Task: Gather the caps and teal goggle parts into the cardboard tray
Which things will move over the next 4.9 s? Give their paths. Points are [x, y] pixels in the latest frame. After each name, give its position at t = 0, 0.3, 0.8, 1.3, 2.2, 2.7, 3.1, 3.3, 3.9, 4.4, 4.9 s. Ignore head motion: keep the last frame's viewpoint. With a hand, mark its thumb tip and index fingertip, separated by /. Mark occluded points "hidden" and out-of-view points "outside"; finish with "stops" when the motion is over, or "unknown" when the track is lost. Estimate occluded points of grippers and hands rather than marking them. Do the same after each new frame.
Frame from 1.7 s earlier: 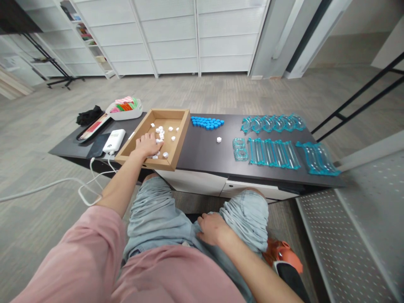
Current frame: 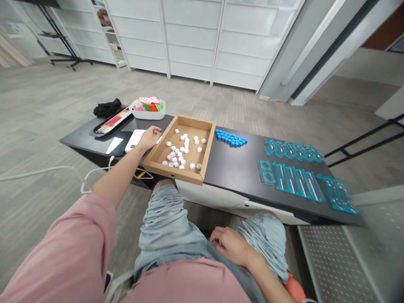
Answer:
handful of blue caps: [238, 141] [238, 141] [238, 141] [233, 141] [229, 147] [226, 149] [229, 149] [228, 149] [231, 148] [237, 144] [203, 143]
left hand: [159, 135]/[159, 132] [165, 136]/[169, 134] [163, 133]/[165, 129] [163, 134]/[164, 129] [163, 134]/[162, 129] [163, 134]/[164, 129] stops
right hand: [215, 248]/[211, 247] [211, 232]/[204, 231] [236, 145]/[237, 143] [226, 143]/[232, 136] [224, 151]/[224, 142] [221, 152]/[220, 146] [223, 150]/[223, 145] [222, 150]/[222, 146] [223, 145]/[223, 147] [228, 136]/[231, 141] [186, 133]/[189, 136]

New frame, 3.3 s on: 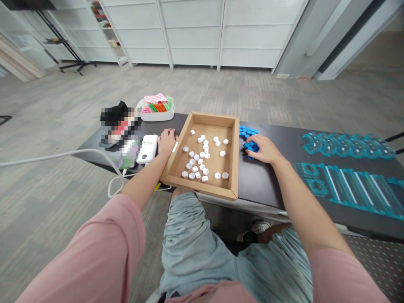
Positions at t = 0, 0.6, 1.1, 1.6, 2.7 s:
handful of blue caps: [251, 146] [255, 146] [264, 141] [223, 144] [199, 150]
right hand: [246, 151]/[245, 145] [247, 145]/[247, 147] [255, 134]/[258, 139] [204, 136]/[207, 139] [239, 168]/[241, 147]

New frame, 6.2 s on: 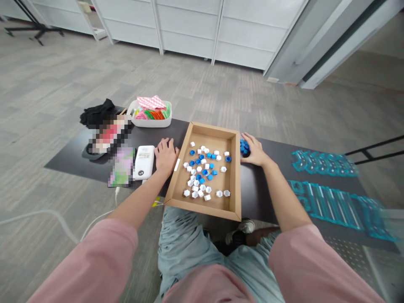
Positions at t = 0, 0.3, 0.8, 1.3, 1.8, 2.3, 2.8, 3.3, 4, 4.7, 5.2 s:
handful of blue caps: [244, 148] [240, 150] [239, 153] [244, 162] [245, 167] [249, 166] [221, 154] [211, 165] stops
small square teal part: [304, 205] [304, 205] [304, 205] [304, 205] [304, 205] [304, 205] [304, 205] [304, 205] [304, 205] [304, 205] [292, 196]
left hand: [174, 149]/[173, 140] [174, 149]/[173, 140] [174, 148]/[173, 140] [172, 149]/[173, 140] [173, 148]/[172, 140] [172, 149]/[172, 140] [173, 149]/[172, 140] [173, 148]/[172, 140] [173, 147]/[171, 140] [174, 156]/[174, 147] [172, 160]/[172, 151]
right hand: [237, 160]/[239, 134] [234, 157]/[232, 141] [233, 156]/[232, 143] [239, 164]/[240, 155] [240, 172]/[239, 163] [244, 168]/[244, 161] [217, 158]/[213, 147] [240, 137]/[233, 133] [237, 156]/[235, 148] [311, 216]/[300, 206] [296, 194]/[292, 187]

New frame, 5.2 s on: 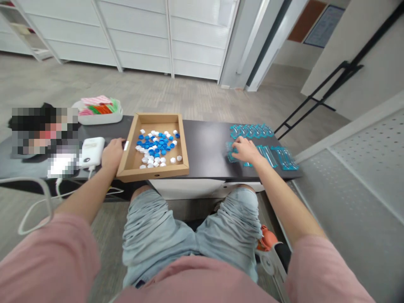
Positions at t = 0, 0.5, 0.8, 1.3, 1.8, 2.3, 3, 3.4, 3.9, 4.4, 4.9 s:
small square teal part: [232, 157] [176, 152] [152, 156] [147, 153] [142, 151] stops
small square teal part: [231, 146] [172, 139] [152, 143] [150, 141] [148, 123] stops
long straight teal part: [245, 154] [245, 154] [245, 154] [245, 154] [245, 154] [245, 154] [245, 154] [234, 155] [231, 153] [224, 153] [210, 145]
long straight teal part: [251, 153] [251, 153] [251, 153] [251, 153] [251, 153] [251, 153] [251, 153] [251, 153] [231, 160] [222, 157] [222, 157]
right hand: [234, 153]/[232, 150] [176, 147]/[173, 142] [157, 150]/[155, 146] [155, 150]/[146, 143] [165, 126]/[167, 118] [231, 144]/[236, 137] [237, 168]/[238, 161] [232, 167]/[231, 161] [239, 162]/[232, 158] [232, 160]/[225, 160] [225, 154]/[215, 152]

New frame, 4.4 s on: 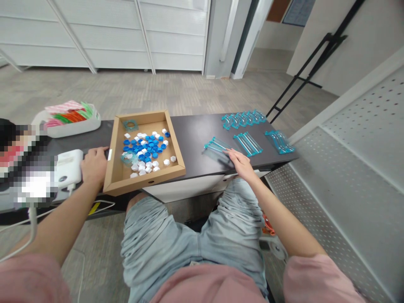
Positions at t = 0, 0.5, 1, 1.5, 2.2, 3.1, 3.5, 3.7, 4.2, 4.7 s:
long straight teal part: [218, 146] [201, 140] [150, 165] [148, 168] stops
long straight teal part: [217, 154] [217, 154] [217, 154] [220, 147] [158, 129] stops
long straight teal part: [245, 145] [245, 145] [245, 145] [245, 145] [245, 145] [241, 142] [243, 139] [237, 137] [154, 150] [157, 153]
long straight teal part: [253, 143] [253, 143] [253, 143] [253, 143] [253, 143] [253, 143] [253, 143] [253, 143] [253, 143] [243, 141]
right hand: [227, 152]/[220, 153] [220, 148]/[209, 146] [160, 164]/[152, 156] [223, 153]/[221, 149] [157, 138]/[157, 134] [243, 150]/[243, 142] [243, 147]/[239, 141] [236, 145]/[232, 138] [151, 149]/[145, 140] [239, 146]/[241, 139]

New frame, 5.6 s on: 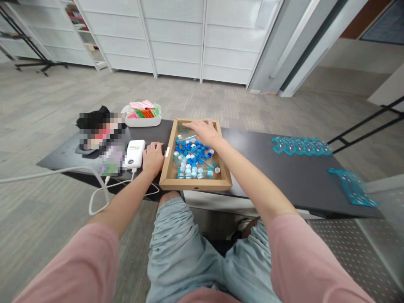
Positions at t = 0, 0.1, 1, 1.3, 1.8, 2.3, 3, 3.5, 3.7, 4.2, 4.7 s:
long teal part: [348, 187] [348, 187] [332, 176] [281, 165] [251, 156] [197, 161] [191, 163] stops
long teal part: [361, 190] [361, 190] [342, 182] [277, 168] [245, 165] [252, 168] [250, 154] [201, 132] [195, 132] stops
curved teal part: [278, 145] [278, 145] [278, 145] [278, 145] [278, 145] [278, 145] [278, 145] [278, 145] [278, 145] [274, 145] [267, 147]
right hand: [200, 134]/[184, 126] [208, 132]/[194, 125] [328, 185]/[329, 177] [282, 177]/[276, 169] [252, 166]/[244, 158] [200, 169]/[194, 152] [250, 160]/[247, 153] [206, 133]/[207, 126] [238, 136]/[238, 128] [271, 153]/[266, 152] [265, 156]/[265, 158]

